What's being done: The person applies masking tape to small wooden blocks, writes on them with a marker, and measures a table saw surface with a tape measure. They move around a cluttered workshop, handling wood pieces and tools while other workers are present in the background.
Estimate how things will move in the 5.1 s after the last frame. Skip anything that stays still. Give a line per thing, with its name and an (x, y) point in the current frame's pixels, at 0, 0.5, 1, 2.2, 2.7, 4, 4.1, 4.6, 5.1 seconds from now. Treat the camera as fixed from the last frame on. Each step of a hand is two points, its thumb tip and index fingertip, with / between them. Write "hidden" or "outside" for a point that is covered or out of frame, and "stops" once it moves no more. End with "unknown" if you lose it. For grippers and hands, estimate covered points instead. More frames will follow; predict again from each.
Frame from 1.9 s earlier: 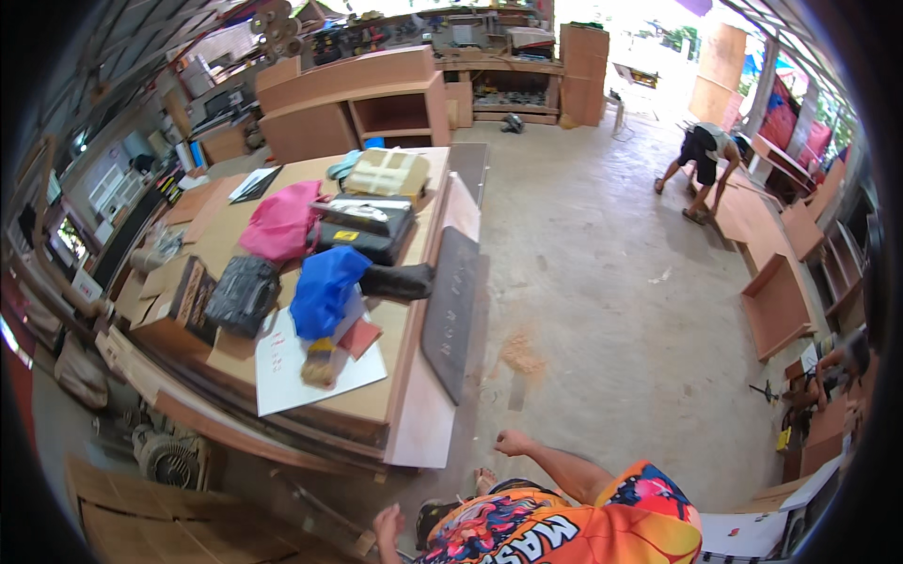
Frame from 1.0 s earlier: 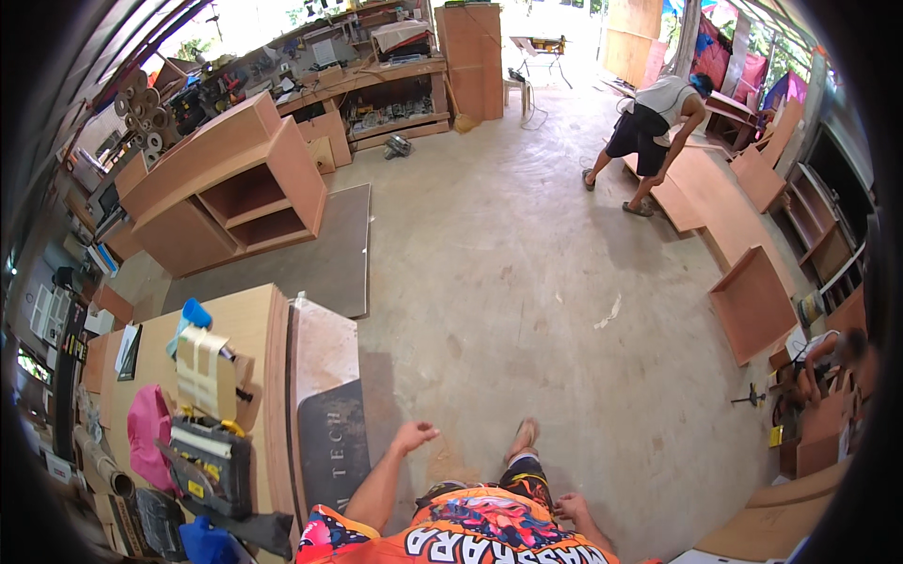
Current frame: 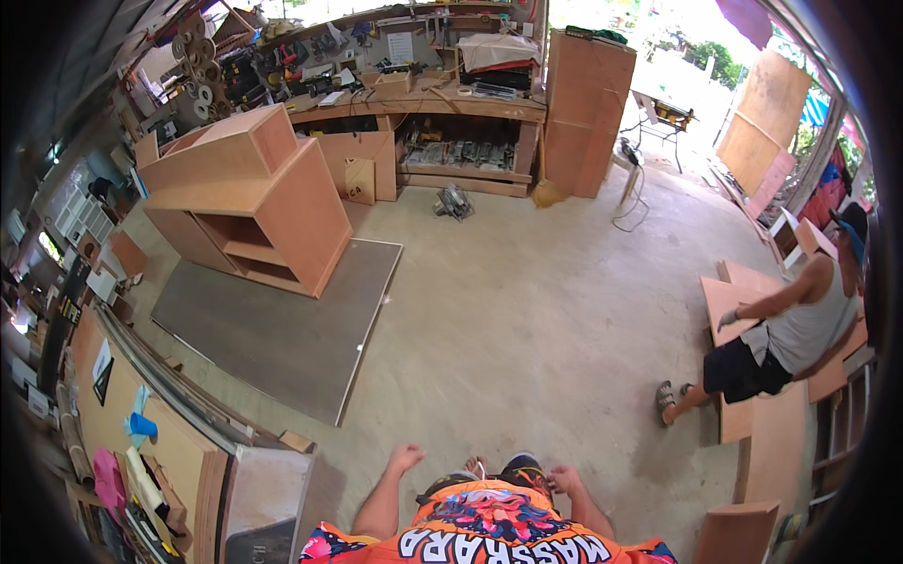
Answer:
long reddish plywood panel: (348, 152) (348, 152) (348, 152) (321, 148) (323, 166) (328, 186) (322, 182) stops
small pale plywood offcut: (360, 180) (360, 180) (360, 180) (360, 160) (350, 161) (361, 172) (363, 175) (367, 182) (367, 182)
left hand: (428, 454)/(425, 454) (427, 356)/(420, 358) (425, 305)/(424, 310) (349, 147)/(347, 148) (356, 150)/(355, 150) (348, 153)/(349, 152) (351, 152)/(352, 153) (357, 172)/(355, 175) (348, 173)/(348, 177)
right hand: (548, 477)/(549, 475) (555, 372)/(555, 372) (487, 214)/(485, 216) (398, 150)/(399, 147) (399, 149)/(400, 145) (393, 151)/(397, 147) (393, 147)/(398, 141) (405, 160)/(411, 159) (395, 145)/(399, 148)

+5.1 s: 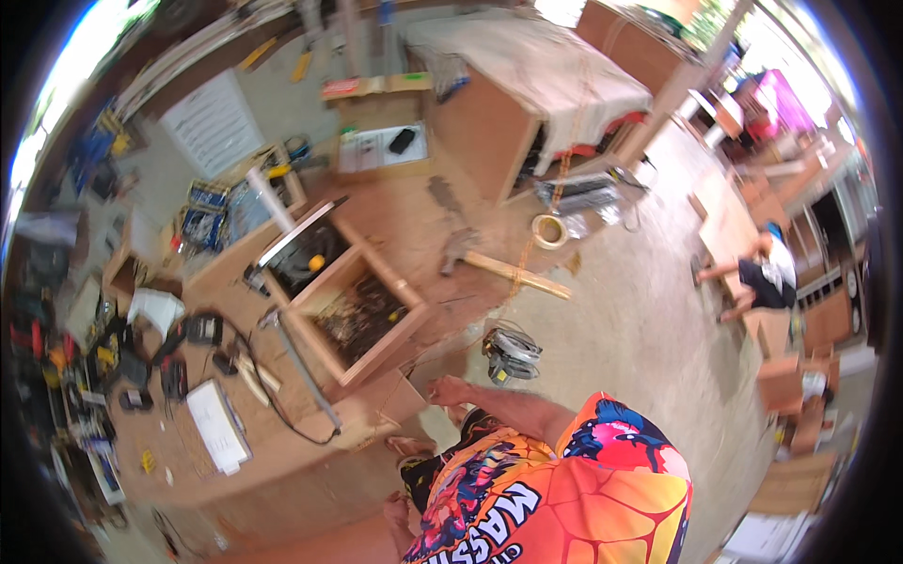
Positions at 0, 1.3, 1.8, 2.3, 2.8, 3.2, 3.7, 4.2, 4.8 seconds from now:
left hand: (404, 493)/(403, 492) (248, 435)/(250, 438) (246, 441)/(248, 445) (246, 441)/(252, 445) (247, 440)/(249, 442) (248, 440)/(250, 442) (247, 440)/(250, 442) (245, 441)/(251, 441) (251, 430)/(264, 434)
right hand: (433, 402)/(434, 393) (538, 409)/(534, 406) (521, 401)/(520, 397) (531, 405)/(528, 403) (518, 400)/(518, 397) stops

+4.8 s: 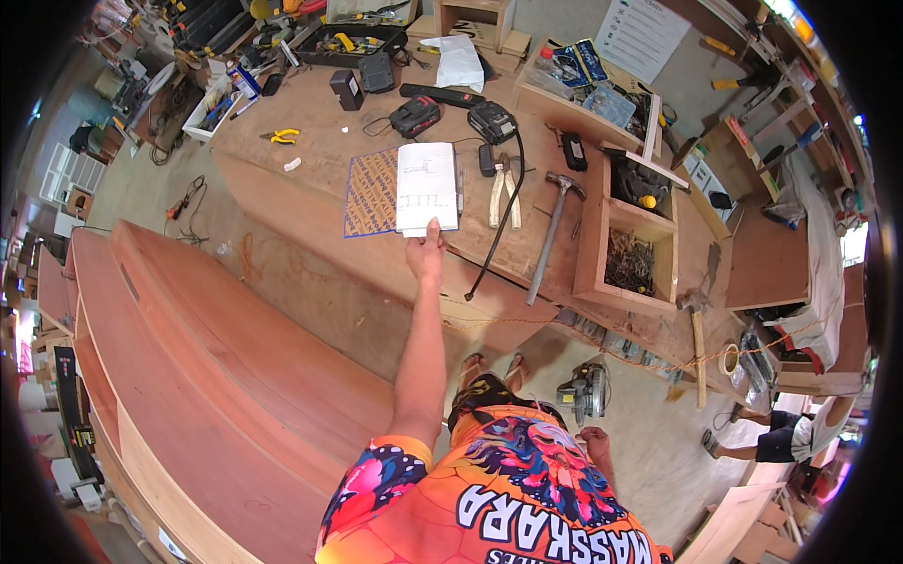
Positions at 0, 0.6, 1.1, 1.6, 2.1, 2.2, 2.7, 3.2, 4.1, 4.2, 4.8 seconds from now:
open notebook with blue-edged cover: (404, 190) (404, 189) (404, 190) (404, 190) (406, 189) (406, 188) (406, 189) (406, 189) (461, 194) stops
left hand: (434, 219)/(435, 233) (436, 217)/(436, 233) (434, 217)/(434, 235) (434, 217)/(435, 237) (435, 217)/(436, 237) (435, 217)/(436, 236) (434, 218)/(436, 237) (434, 217)/(437, 234) (450, 269)/(445, 274) (465, 301)/(459, 308) (632, 428)/(632, 423)
right hand: (583, 432)/(582, 429) (582, 428)/(582, 424) (580, 431)/(579, 431) (579, 430)/(579, 428) (578, 430)/(577, 430) (578, 430)/(577, 430) (580, 429)/(578, 428) (577, 429)/(577, 425) (553, 449)/(551, 450) (540, 466)/(536, 468) (583, 506)/(581, 503)

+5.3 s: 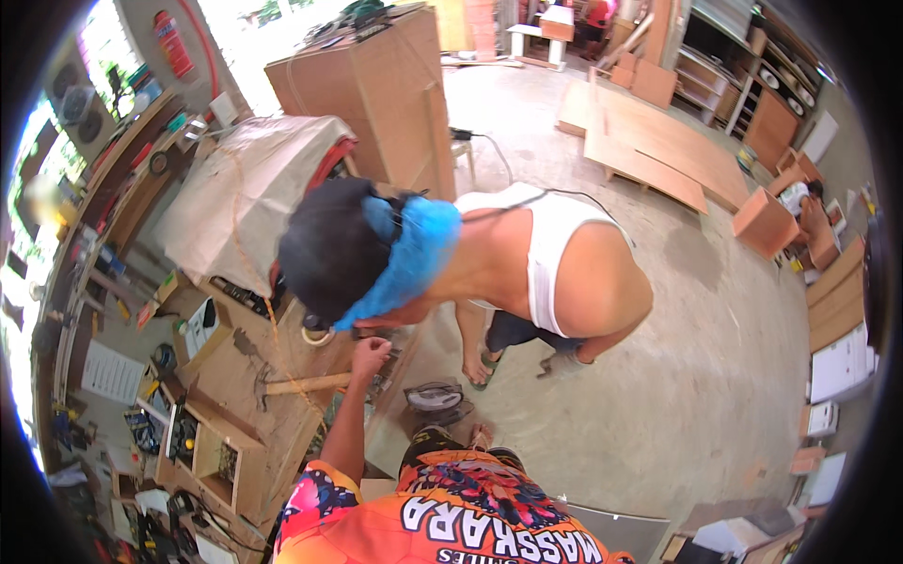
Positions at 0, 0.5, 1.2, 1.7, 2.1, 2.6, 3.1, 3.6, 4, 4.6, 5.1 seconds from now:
yellow and black tape measure: (379, 208) (379, 208) (379, 208) (388, 209) (388, 213) (529, 159) (552, 95) (505, 66) (474, 49) (425, 54) (384, 60)
left hand: (392, 347)/(390, 347) (401, 438)/(397, 440) (419, 401)/(427, 395) (396, 217)/(385, 204) (394, 218)/(384, 207) (524, 152)/(532, 165) (559, 97)/(552, 103) (513, 69)/(503, 70) (480, 54)/(472, 55) (428, 67)/(424, 69) (385, 60)/(384, 64)
right hand: (545, 499)/(545, 500) (534, 463)/(535, 462) (508, 456)/(509, 457) (531, 449)/(535, 455) (588, 325)/(587, 327) (536, 144)/(534, 137) (552, 94)/(552, 94) (504, 66)/(500, 65) (477, 47)/(473, 47) (425, 38)/(424, 39) (411, 44)/(412, 47)

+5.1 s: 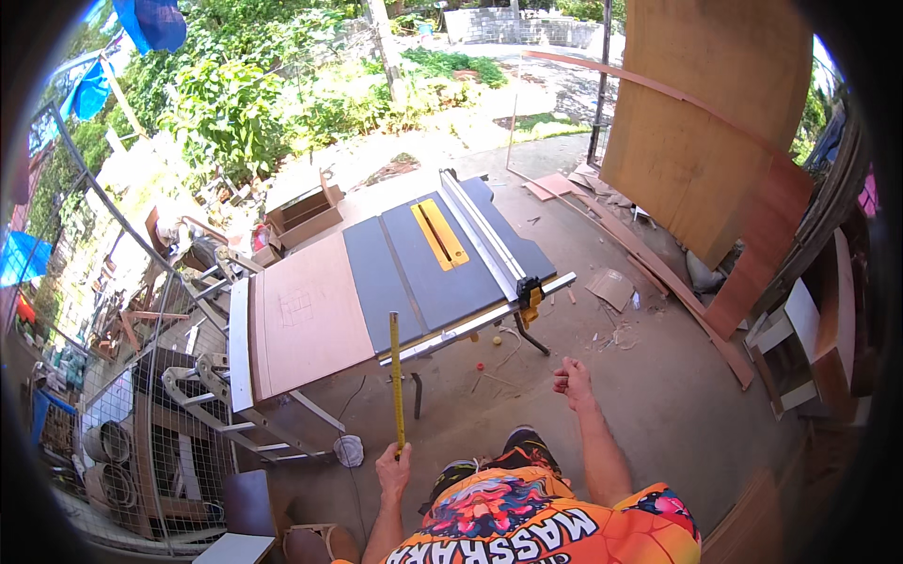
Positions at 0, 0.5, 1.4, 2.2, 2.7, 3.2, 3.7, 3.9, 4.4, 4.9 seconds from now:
yellow and black tape measure: (399, 453) (383, 360) (359, 320) (347, 313) (349, 316) (351, 324) stops
silver table saw rip fence: (483, 234) (483, 234) (483, 234) (483, 234) (483, 234) (483, 234) (500, 232) (498, 229) (507, 227) (504, 220)
left hand: (407, 449)/(403, 450) (382, 352)/(381, 359) (371, 316)/(366, 320) (359, 307)/(364, 317) (357, 309)/(363, 317) (349, 315)/(356, 320) stops
right hand: (564, 358)/(562, 363) (548, 277)/(548, 283) (468, 309)/(470, 319) (473, 315)/(479, 327) (533, 324)/(527, 342) (544, 323)/(556, 323) (544, 328)/(535, 332) (547, 324)/(545, 327) (549, 324)/(539, 329) (539, 323)/(546, 320)

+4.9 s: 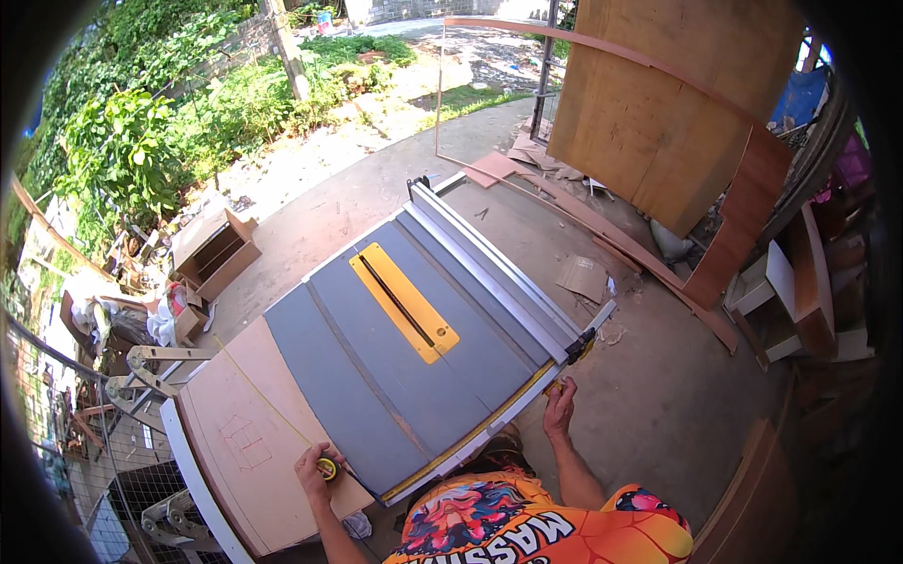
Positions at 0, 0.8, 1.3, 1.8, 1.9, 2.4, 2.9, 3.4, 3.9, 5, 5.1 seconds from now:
silver table saw rip fence: (495, 265) (511, 248) (510, 253) (511, 251) (511, 250) (531, 229) (549, 224) (551, 227) (553, 221) (520, 208) (522, 215)
right hand: (558, 386)/(564, 377) (565, 375)/(556, 384) (554, 382)/(567, 368) (552, 379)/(566, 366) (555, 380)/(569, 369) (556, 382)/(570, 373) (559, 379)/(549, 382) (556, 386)/(567, 374) (575, 331)/(590, 321) (538, 247)/(505, 232) (542, 247)/(509, 230)

